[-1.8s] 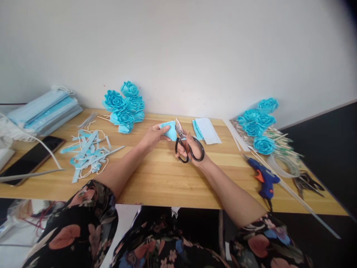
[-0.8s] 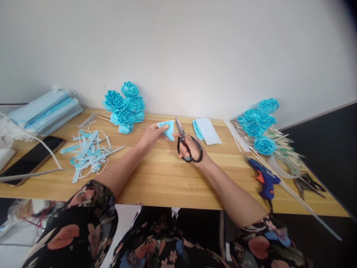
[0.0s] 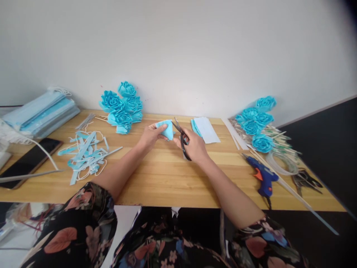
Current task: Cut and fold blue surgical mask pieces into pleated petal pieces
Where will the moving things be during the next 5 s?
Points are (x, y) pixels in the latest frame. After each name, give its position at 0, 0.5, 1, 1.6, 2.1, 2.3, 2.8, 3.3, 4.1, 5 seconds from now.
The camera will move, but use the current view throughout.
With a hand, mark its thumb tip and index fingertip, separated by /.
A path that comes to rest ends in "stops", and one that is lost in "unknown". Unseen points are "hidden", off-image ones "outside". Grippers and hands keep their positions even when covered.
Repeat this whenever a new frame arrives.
black-handled scissors: (183, 138) (183, 137) (193, 134) (182, 137) (179, 141) (179, 141) (180, 141) (179, 142) (216, 130) (230, 146)
left hand: (170, 126)/(169, 128) (174, 130)/(174, 132) (164, 120)/(162, 123) (161, 116)/(166, 120) (168, 129)/(165, 130) (163, 122)/(161, 126) (170, 131)/(168, 129) (167, 129)/(165, 133) unknown
right hand: (175, 139)/(178, 128) (175, 138)/(177, 128) (183, 133)/(183, 123) (178, 139)/(178, 129) (178, 140)/(172, 132) (177, 141)/(173, 132) (179, 141)/(174, 131) (178, 141)/(172, 132) (211, 134)/(216, 124) (190, 141)/(188, 139)

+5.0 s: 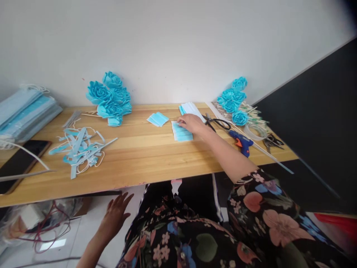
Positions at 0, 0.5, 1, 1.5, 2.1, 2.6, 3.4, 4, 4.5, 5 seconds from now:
blue pleated mask piece: (182, 132) (184, 136) (195, 128) (181, 108) (163, 116) (166, 119) (167, 120) (168, 119) (170, 117) (172, 119)
left hand: (126, 210)/(133, 196) (159, 155)/(165, 149) unknown
right hand: (180, 124)/(178, 124) (184, 128)/(181, 126) (189, 121)/(189, 123) (177, 107)/(172, 107) (167, 117)/(165, 119) (169, 118)/(167, 119) (168, 119)/(165, 115) (172, 115)/(172, 118) stops

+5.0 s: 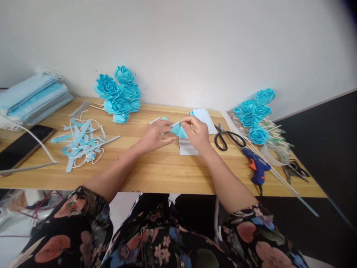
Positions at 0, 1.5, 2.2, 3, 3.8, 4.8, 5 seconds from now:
blue pleated mask piece: (179, 130) (175, 129) (174, 128) (173, 123) (173, 132) (171, 126) (171, 125)
right hand: (182, 123)/(181, 126) (180, 122)/(180, 125) (181, 121)/(181, 125) (174, 127)/(173, 130) (171, 131)/(173, 116) (175, 126)/(176, 115) (176, 125)/(176, 114)

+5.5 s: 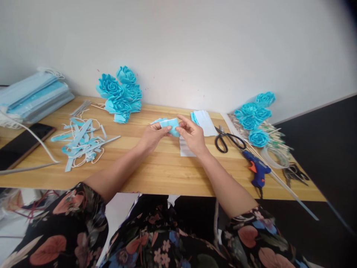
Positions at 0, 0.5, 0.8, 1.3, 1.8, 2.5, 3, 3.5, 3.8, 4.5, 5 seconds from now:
black-handled scissors: (225, 138) (225, 138) (225, 138) (225, 138) (223, 140) (211, 156) (181, 162) (180, 164) (181, 161) (182, 146) (182, 146)
blue pleated mask piece: (171, 126) (173, 128) (172, 128) (163, 121) (160, 121) (161, 121) (162, 121) (166, 123) (167, 124) (164, 122) (165, 122)
left hand: (174, 127)/(173, 127) (177, 131)/(174, 132) (177, 132)/(174, 132) (169, 123)/(166, 122) (166, 121)/(162, 120) (163, 120)/(162, 121) (165, 120)/(163, 121) (169, 124)/(168, 124) (171, 126)/(170, 125) (169, 122)/(167, 123) (169, 122)/(167, 122)
right hand: (176, 128)/(175, 116) (175, 129)/(176, 128) (175, 129)/(176, 130) (213, 110)/(210, 112) (222, 143)/(227, 137) (211, 143)/(200, 138) (187, 145)/(177, 146) (184, 144)/(177, 146) (184, 141)/(175, 145) (183, 132)/(174, 140) (184, 133)/(173, 140)

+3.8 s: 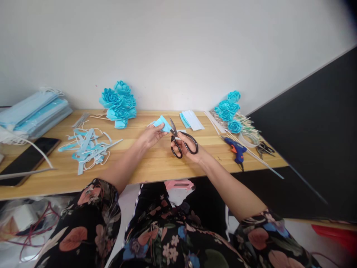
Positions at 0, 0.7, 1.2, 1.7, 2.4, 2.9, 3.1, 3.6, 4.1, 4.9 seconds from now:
black-handled scissors: (178, 138) (177, 132) (178, 131) (178, 131) (179, 128) (176, 125) (174, 123) (176, 123) stops
right hand: (178, 132)/(171, 137) (176, 126)/(170, 134) (177, 127)/(169, 134) (178, 128)/(170, 136) (179, 124)/(167, 130) (175, 122)/(166, 128) (173, 121)/(164, 126) (176, 121)/(167, 125) (176, 122)/(166, 123) (179, 121)/(165, 125)

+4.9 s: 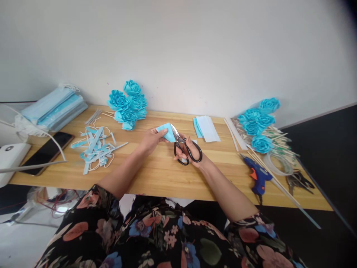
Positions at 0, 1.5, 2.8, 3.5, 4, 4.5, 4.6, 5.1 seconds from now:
black-handled scissors: (183, 144) (192, 138) (193, 135) (191, 136) (188, 138) (194, 136) (194, 137) (201, 139)
white-backed mask piece: (192, 144) (192, 144) (192, 144) (192, 144) (179, 156) (171, 142) (169, 142) (162, 140)
left hand: (170, 130)/(171, 131) (168, 129)/(167, 130) (171, 133)/(168, 136) (166, 134)/(165, 132) (180, 143)/(180, 142) (170, 132)/(170, 132) (167, 130)/(167, 131) (167, 130)/(167, 128)
right hand: (188, 137)/(172, 135) (197, 128)/(180, 129) (184, 136)/(188, 128) (191, 140)/(186, 130) (184, 142)/(182, 131) (193, 139)/(191, 129) (194, 139)/(192, 132) (178, 140)/(167, 139)

